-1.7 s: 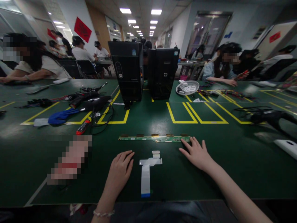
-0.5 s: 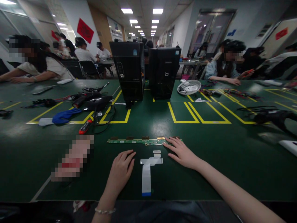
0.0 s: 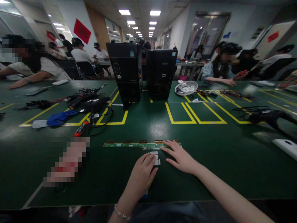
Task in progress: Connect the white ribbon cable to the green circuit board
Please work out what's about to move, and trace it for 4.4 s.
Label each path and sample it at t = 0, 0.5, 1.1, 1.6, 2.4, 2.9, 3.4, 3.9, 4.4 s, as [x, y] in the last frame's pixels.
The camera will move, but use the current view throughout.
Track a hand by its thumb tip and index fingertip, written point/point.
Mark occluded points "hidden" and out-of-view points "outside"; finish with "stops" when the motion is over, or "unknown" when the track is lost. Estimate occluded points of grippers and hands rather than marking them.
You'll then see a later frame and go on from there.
white ribbon cable: [157, 162] [159, 160] [150, 162] [150, 161] [150, 161] [150, 161] [158, 159] [148, 167] [148, 167]
left hand: [156, 168]/[159, 158] [164, 176]/[162, 158] [165, 175]/[162, 157] [165, 174]/[161, 156] [163, 170]/[160, 156] [163, 169]/[160, 155] [156, 162]/[161, 153] [133, 161]/[136, 155] [134, 161]/[137, 154]

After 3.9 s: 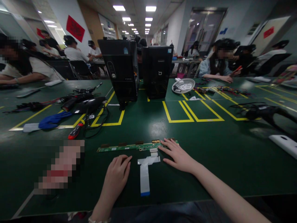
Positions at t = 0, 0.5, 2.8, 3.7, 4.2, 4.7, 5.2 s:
long green circuit board: [138, 147] [138, 146] [244, 139] [246, 140] stops
white ribbon cable: [146, 168] [146, 168] [227, 136] [229, 138] [231, 139] [229, 141] [188, 148]
right hand: [164, 160]/[158, 147] [162, 166]/[154, 154] [240, 147]/[242, 144] unknown

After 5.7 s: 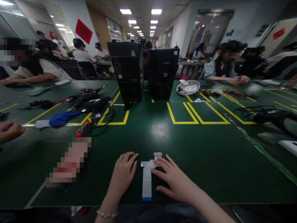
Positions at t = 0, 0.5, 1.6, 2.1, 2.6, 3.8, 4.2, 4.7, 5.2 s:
long green circuit board: [257, 146] [257, 146] [257, 146] hidden hidden [156, 140] [146, 143] [142, 147] [142, 147]
right hand: [159, 190]/[149, 171] [159, 183]/[150, 164] [258, 166]/[274, 162] unknown

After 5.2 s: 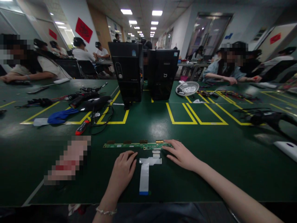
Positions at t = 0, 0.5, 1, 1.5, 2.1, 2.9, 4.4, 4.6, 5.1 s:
white ribbon cable: [146, 168] [156, 161] [151, 161] [151, 161] [151, 161] [150, 161] [148, 173] stops
left hand: [134, 160]/[137, 153] [154, 168]/[158, 159] [162, 171]/[162, 159] [162, 170]/[163, 158] [161, 169]/[162, 157] [161, 168]/[162, 157] [158, 167]/[162, 156] [159, 168]/[162, 156] [156, 162]/[162, 152]

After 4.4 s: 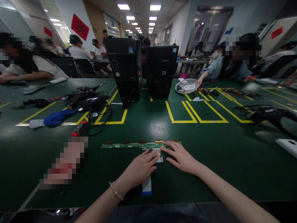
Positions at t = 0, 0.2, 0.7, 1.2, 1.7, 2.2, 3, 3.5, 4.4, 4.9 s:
long green circuit board: hidden [141, 146] [141, 146] [141, 146] [141, 146] [142, 145] [204, 140] [249, 145] [256, 143] [257, 144]
white ribbon cable: [148, 173] [147, 174] [147, 173] [148, 167] [148, 167] [148, 167] [194, 148] [231, 142] [237, 139] [240, 147]
left hand: [157, 167]/[161, 156] [159, 169]/[161, 156] [155, 163]/[161, 153] [130, 160]/[133, 152] stops

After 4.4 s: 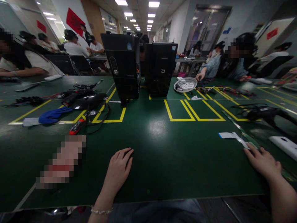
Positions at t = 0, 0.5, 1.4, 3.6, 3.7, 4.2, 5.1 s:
long green circuit board: [251, 141] [252, 141] [252, 141] [246, 145] [247, 146] [243, 144] [173, 141]
white ribbon cable: [233, 136] [236, 145] [185, 159] [143, 167] stops
right hand: [245, 147]/[249, 144] [246, 147]/[248, 148] [192, 162]/[187, 154] [247, 160]/[253, 156] [247, 159]/[255, 156] [242, 150]/[255, 153] [191, 150]/[187, 137]

